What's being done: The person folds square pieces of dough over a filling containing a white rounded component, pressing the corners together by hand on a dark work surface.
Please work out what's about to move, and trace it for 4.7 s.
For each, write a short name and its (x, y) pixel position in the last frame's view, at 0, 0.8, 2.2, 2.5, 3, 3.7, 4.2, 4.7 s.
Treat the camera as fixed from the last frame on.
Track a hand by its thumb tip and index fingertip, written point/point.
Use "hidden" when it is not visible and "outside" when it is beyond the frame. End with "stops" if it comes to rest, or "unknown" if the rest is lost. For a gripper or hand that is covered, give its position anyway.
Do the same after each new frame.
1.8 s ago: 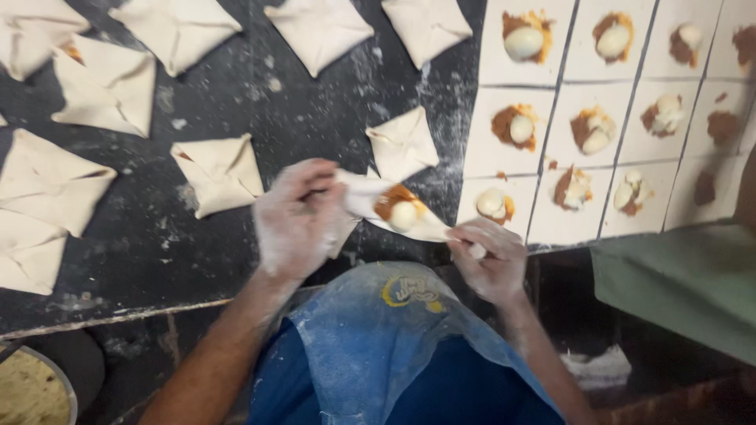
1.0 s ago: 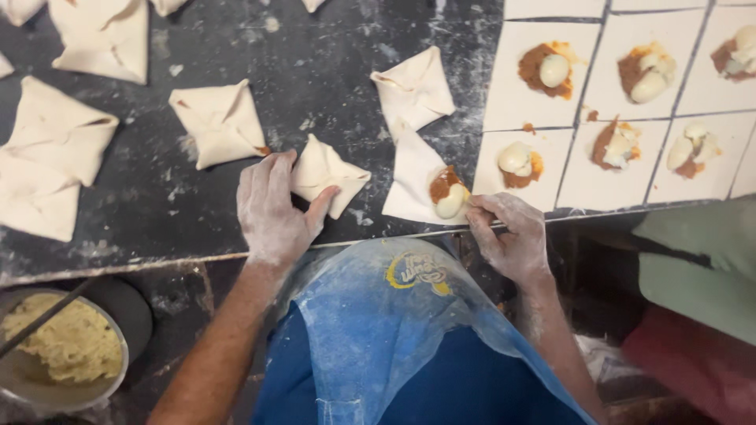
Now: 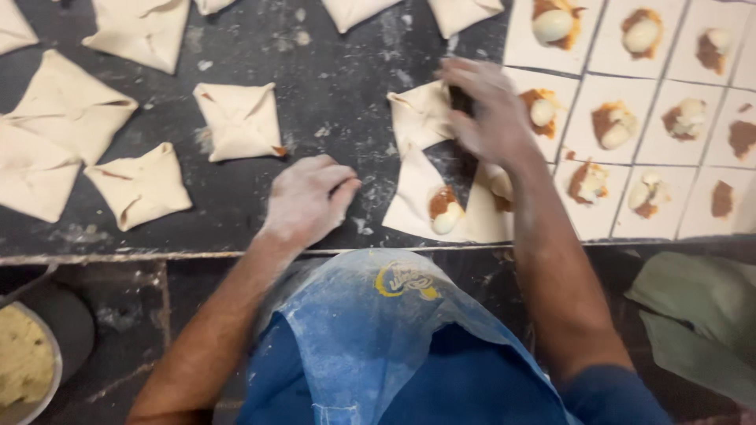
dough square with egg filling: (430, 203) (432, 204) (404, 133) (400, 144) (405, 161) (419, 160) (423, 154) (413, 147)
folded dough parcel: (422, 114) (396, 40) stops
left hand: (356, 182)/(350, 178) (434, 177)/(405, 152) (378, 162)/(375, 154) (338, 206)/(329, 203) (382, 115)/(372, 108) (416, 172)/(408, 95) (418, 160)/(430, 139) (397, 190)/(402, 177)
right hand: (456, 117)/(446, 76) (477, 175)/(477, 167) (454, 70)/(458, 69) (450, 182)/(449, 176) (443, 209)/(445, 206) (440, 202)/(441, 196) (419, 167)/(423, 140) (425, 162)/(418, 150)

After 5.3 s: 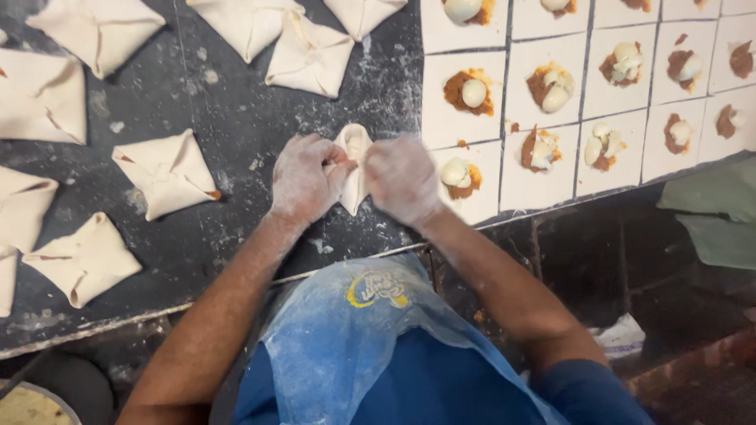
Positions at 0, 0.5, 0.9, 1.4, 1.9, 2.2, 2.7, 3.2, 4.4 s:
left hand: (349, 166)/(338, 165) (301, 137)/(296, 131) (152, 51)/(148, 41) outside outside outside outside outside outside
right hand: (371, 166)/(369, 161) (336, 162)/(348, 96) (294, 110)/(289, 51) outside outside outside outside outside outside

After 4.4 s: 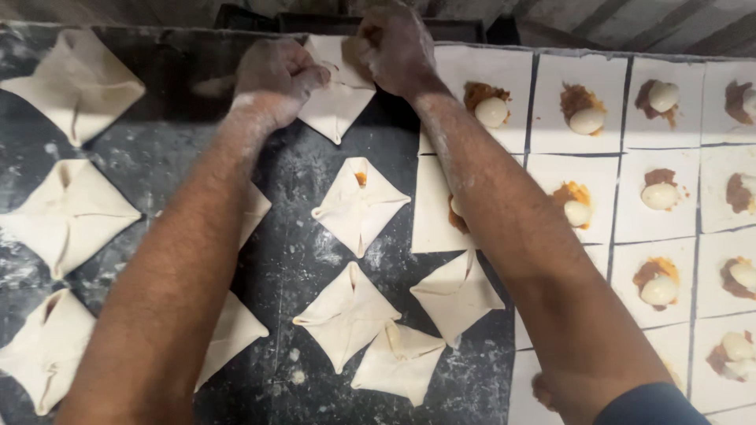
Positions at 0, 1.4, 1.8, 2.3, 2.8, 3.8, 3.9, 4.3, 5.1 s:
left hand: (328, 74)/(311, 75) outside outside outside outside outside outside outside outside
right hand: (359, 41)/(366, 34) outside outside outside outside outside outside outside outside

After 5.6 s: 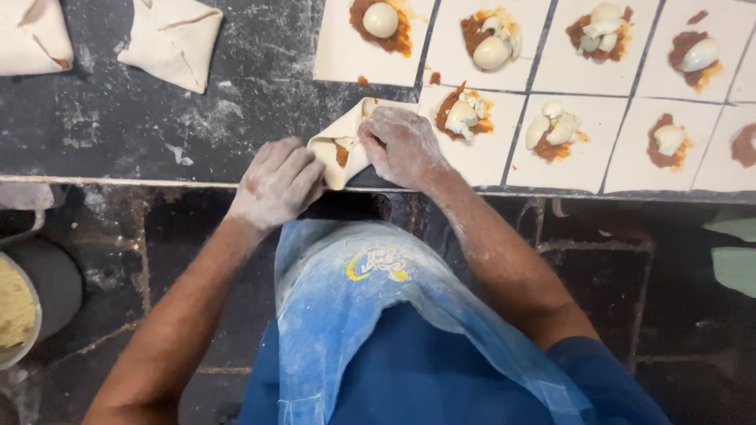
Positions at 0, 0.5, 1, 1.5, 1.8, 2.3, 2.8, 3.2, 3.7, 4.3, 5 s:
dough square with egg filling: (347, 142) (372, 130) (366, 138) (362, 136) (386, 154) (128, 108) (108, 119) stops
dough square with egg filling: (376, 28) (376, 28) (376, 28) (376, 28) (376, 28) (376, 28) (376, 37) (365, 28) (352, 39) (385, 43) (353, 11)
left hand: (320, 179)/(320, 164) (353, 137)/(346, 132) (349, 130)/(345, 130) (352, 131)/(337, 104) (366, 151)/(358, 135) (37, 41)/(9, 30) outside (350, 8)/outside (296, 65)/(293, 54) (371, 22)/(351, 26) outside
right hand: (368, 138)/(368, 136) (418, 108)/(420, 102) (361, 170)/(354, 151) (424, 156)/(421, 138) (437, 157)/(441, 156) (402, 107)/(425, 127) (400, 83)/(407, 89) (376, 28)/(373, 20) (372, 31)/(364, 20) (427, 18)/(423, 24) (317, 42)/(329, 20)

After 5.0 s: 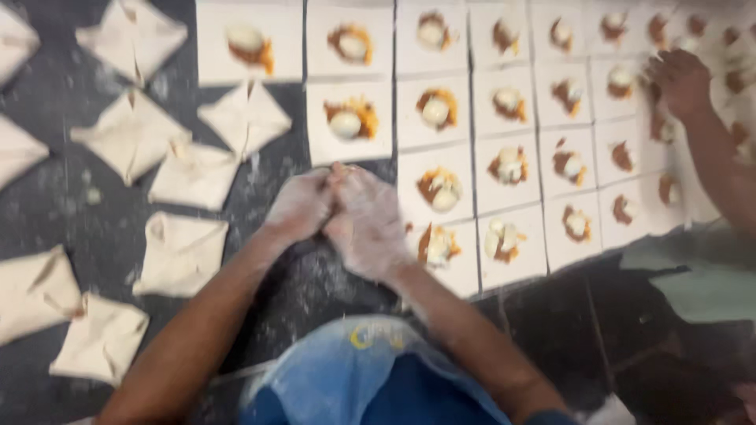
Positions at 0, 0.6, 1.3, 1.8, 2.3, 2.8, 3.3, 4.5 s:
dough square with egg filling: (335, 195) (353, 219) stops
left hand: (328, 178)/(329, 182) (323, 79)/(312, 79) (346, 109)/(351, 70) (336, 106)/(335, 104) (325, 140)/(325, 125) (351, 104)/(341, 103) (348, 104)/(336, 97) (236, 16)/(237, 23)
right hand: (323, 236)/(325, 214) (389, 150)/(395, 156) (358, 114)/(355, 84) (351, 109)/(349, 103) (353, 112)/(355, 109) (392, 93)/(392, 93) (366, 147)/(352, 131) (257, 30)/(251, 11)

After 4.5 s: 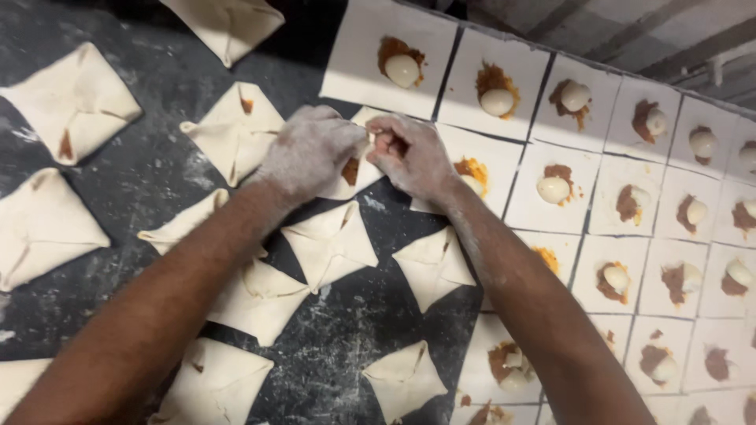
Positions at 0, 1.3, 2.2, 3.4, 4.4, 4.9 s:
dough square with egg filling: (358, 159) (368, 148) (363, 152) stops
dough square with egg filling: (392, 61) (392, 61) (391, 58) (399, 50) (407, 48) (410, 51)
left hand: (360, 149)/(357, 152) (372, 133)/(359, 131) outside/(362, 1) (388, 59)/(402, 33) (393, 37)/(383, 40) (426, 111)/(410, 110)
right hand: (373, 157)/(372, 133) (371, 182)/(363, 164) (435, 108)/(435, 113) (408, 55)/(401, 36) (412, 95)/(387, 81) (518, 209)/(507, 208)

